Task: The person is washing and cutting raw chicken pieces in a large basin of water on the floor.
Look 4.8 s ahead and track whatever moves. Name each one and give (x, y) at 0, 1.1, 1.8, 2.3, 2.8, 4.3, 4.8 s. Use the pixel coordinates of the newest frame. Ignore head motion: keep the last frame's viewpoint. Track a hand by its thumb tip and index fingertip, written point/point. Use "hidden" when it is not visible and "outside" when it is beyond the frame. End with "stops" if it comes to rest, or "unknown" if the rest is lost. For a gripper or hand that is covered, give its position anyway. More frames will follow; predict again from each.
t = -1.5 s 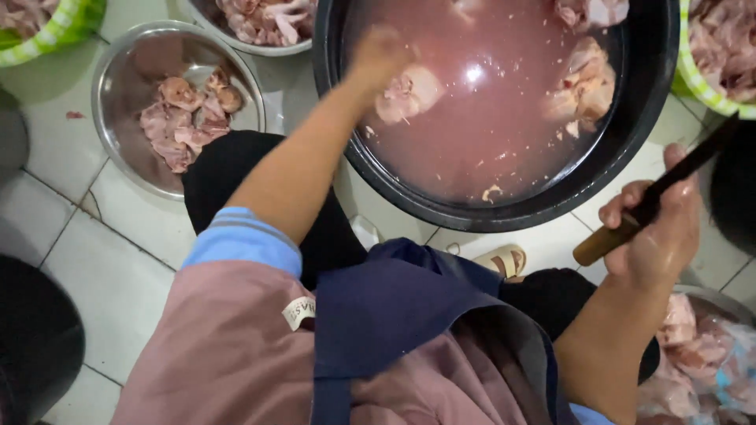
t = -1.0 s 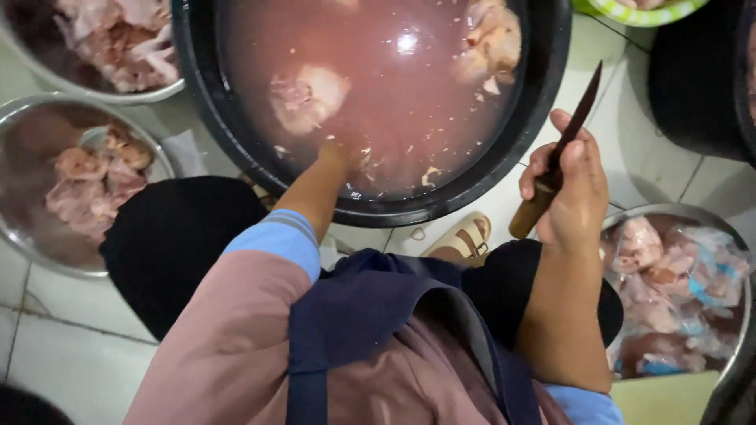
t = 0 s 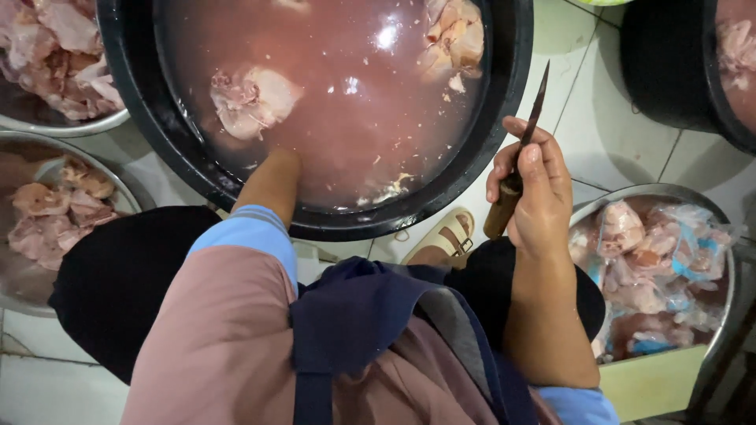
knife with wooden handle: (520, 153) (463, 187) (367, 178) (388, 140) (382, 141) (381, 149) (372, 156)
raw chicken piece with pale skin: hidden (305, 157) (349, 146) (351, 133) (348, 121) (348, 132) (341, 144)
left hand: (324, 125)/(319, 117) (313, 157)/(294, 145) (351, 182)/(342, 138) (357, 172)/(317, 100) (355, 182)/(326, 107) (359, 175)/(328, 131) (335, 142)/(333, 126)
right hand: (533, 146)/(510, 124) (468, 142)/(453, 137) (364, 139)/(355, 160) (374, 156)/(376, 122) (360, 147)/(365, 125) (364, 154)/(371, 118) (352, 154)/(355, 130)

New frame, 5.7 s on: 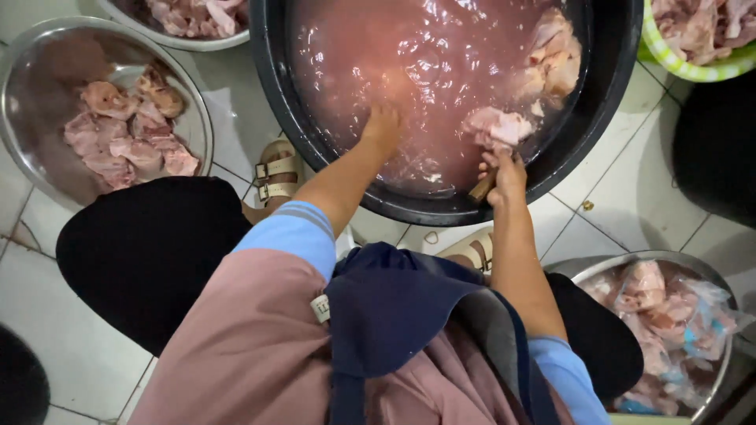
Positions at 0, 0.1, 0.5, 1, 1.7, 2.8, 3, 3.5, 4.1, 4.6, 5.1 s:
knife with wooden handle: (493, 172) (492, 176) (487, 176) (467, 161) (487, 169) (495, 172) (505, 170) (494, 158) (473, 157) (469, 159) (511, 160)
raw chicken piece with pale skin: (496, 126) (503, 127) (483, 130) (452, 134) (455, 172) (463, 158) (474, 148) (465, 141) (463, 153) (458, 156) (468, 142)
left hand: (396, 135)/(398, 121) (403, 139)/(404, 131) (412, 170)/(408, 159) (437, 156)/(439, 132) (464, 158)/(459, 157) (456, 181)/(462, 135) (448, 181)/(457, 126) (446, 183)/(449, 165) (454, 209)/(450, 178) (446, 213)/(446, 182) (442, 173)/(454, 162)
right hand: (496, 145)/(505, 147) (495, 144)/(501, 145) (492, 143)/(504, 144) (477, 134)/(455, 150) (449, 180)/(468, 144) (481, 173)/(481, 168) (485, 177)/(490, 161) (475, 163)/(485, 152) (448, 177)/(459, 140) (449, 179)/(456, 147) (495, 166)/(498, 153)

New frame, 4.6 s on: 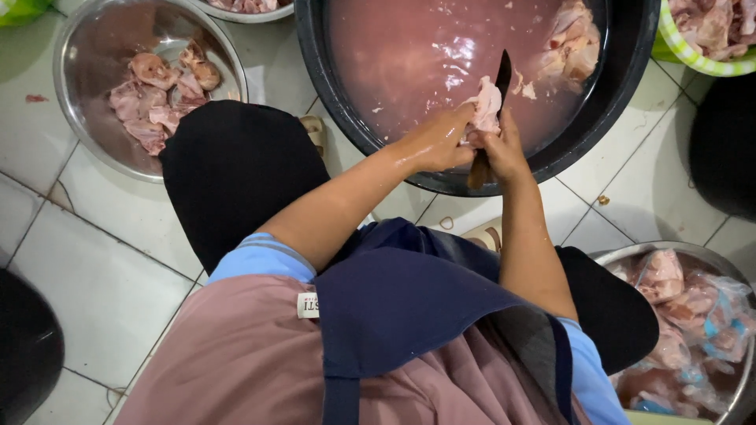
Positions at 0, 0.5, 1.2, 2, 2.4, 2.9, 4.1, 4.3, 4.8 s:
knife with wooden handle: (493, 118) (536, 108) (495, 114) (517, 107) (508, 128) (476, 121) (517, 128) (534, 124) (534, 135)
raw chicken piece with pale skin: (483, 109) (495, 89) (467, 99) (465, 108) (453, 107) (450, 95) (454, 113) (469, 120) (492, 136)
left hand: (471, 158)/(472, 129) (469, 117)/(481, 108) (467, 81)/(483, 87) (459, 91)/(470, 119) (450, 87)/(457, 102) (440, 98)/(447, 89) (453, 86)/(462, 106) (472, 97)/(474, 115) (508, 135)/(510, 128)
right hand: (472, 137)/(481, 107) (520, 113)/(523, 104) (473, 125)/(481, 107) (487, 104)/(500, 100) (524, 100)/(487, 100) (479, 104)/(478, 81) (514, 101)/(512, 111) (503, 106)/(510, 123) (545, 117)/(527, 117)

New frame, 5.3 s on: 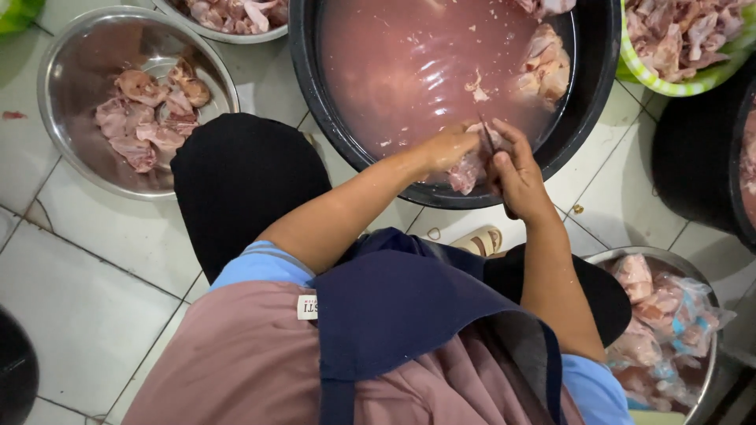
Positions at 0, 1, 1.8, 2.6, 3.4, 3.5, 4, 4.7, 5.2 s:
knife with wooden handle: (496, 163) (511, 169) (478, 158) (529, 157) (527, 162) (526, 162) (483, 158) (604, 169) (600, 191)
raw chicken piece with pale skin: (472, 159) (458, 146) (454, 155) (502, 134) (510, 140) (507, 140) (457, 141) outside hidden
left hand: (489, 147)/(496, 144) (463, 150)/(461, 133) (471, 116)/(468, 130) (490, 124)/(492, 118) (484, 149)/(493, 128) (487, 147)/(491, 130) (459, 143)/(462, 133) outside/(411, 11) (430, 112)/(422, 115)
right hand: (503, 151)/(493, 121) (521, 121)/(507, 135) (463, 147)/(469, 145) (518, 159)/(514, 146) (528, 159)/(520, 153) (525, 161)/(517, 155) (490, 132)/(479, 123) (620, 143)/(604, 131) (611, 151)/(612, 131)

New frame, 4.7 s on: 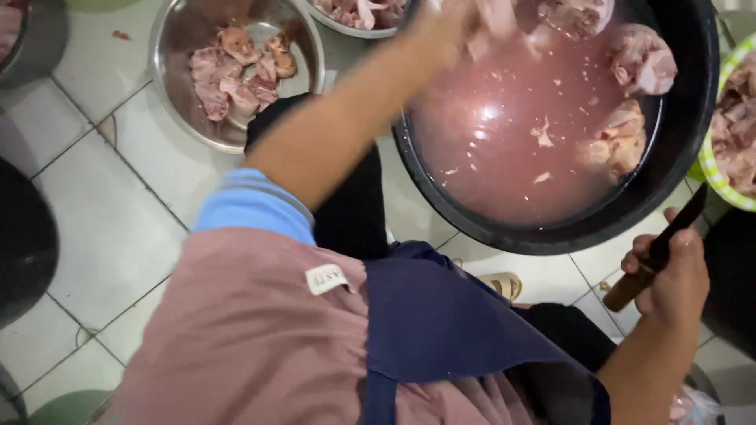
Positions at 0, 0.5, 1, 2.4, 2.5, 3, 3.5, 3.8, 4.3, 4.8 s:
knife with wooden handle: (658, 248) (648, 268) (660, 216) (658, 209) (661, 211) (652, 217) (588, 182) (607, 168) (588, 158) (588, 157)
bony raw chicken piece: hidden hidden hidden (478, 173) (474, 175) (471, 179) (545, 158) (586, 141) (575, 143) (564, 148)
left hand: (500, 24)/(517, 45) (491, 144)/(481, 145) (464, 170)/(466, 166) (484, 175)/(476, 146) (484, 176)/(480, 147) (460, 195)/(461, 178) (584, 129)/(556, 164) (580, 183)/(587, 119) (549, 164)/(585, 112) (550, 172)/(572, 133)
right hand: (684, 228)/(668, 211) (671, 233)/(676, 214) (651, 214)/(671, 196) (649, 216)/(657, 203) (652, 217)/(657, 204) (641, 225)/(652, 213) (575, 169)/(583, 153) (576, 165)/(607, 148) (583, 148)/(587, 143) (560, 157)/(573, 148)

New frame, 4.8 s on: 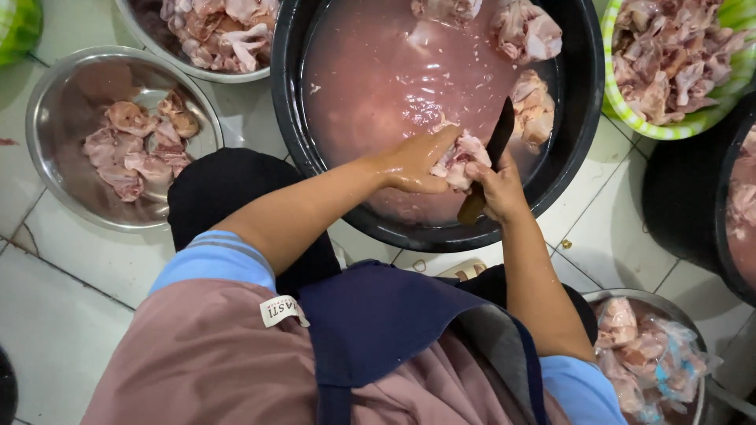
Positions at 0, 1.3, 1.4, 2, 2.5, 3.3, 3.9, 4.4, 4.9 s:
knife with wooden handle: (489, 159) (479, 172) (475, 176) (510, 170) (512, 176) (485, 170) (479, 178) (482, 175) (478, 182)
bony raw chicken piece: (462, 158) (459, 166) (457, 170) (448, 154) (443, 147) (446, 148) (459, 144) (457, 141) (451, 146)
small pale raw chicken piece: hidden hidden hidden (489, 169) (497, 157) (452, 211) stops
left hand: (450, 190)/(462, 145) (454, 196)/(464, 143) (447, 200)/(463, 142) (443, 168)/(456, 142) (440, 143)/(442, 136) (448, 167)/(443, 127) (449, 163)/(455, 126) (435, 155)/(451, 119) (448, 169)/(438, 144)
right hand: (463, 166)/(474, 153) (452, 190)/(469, 149) (448, 193)/(466, 152) (482, 188)/(494, 164) (493, 164)/(501, 153) (501, 149)/(484, 131) (486, 178)/(483, 145) (482, 184)/(481, 154) (482, 164)/(474, 143)

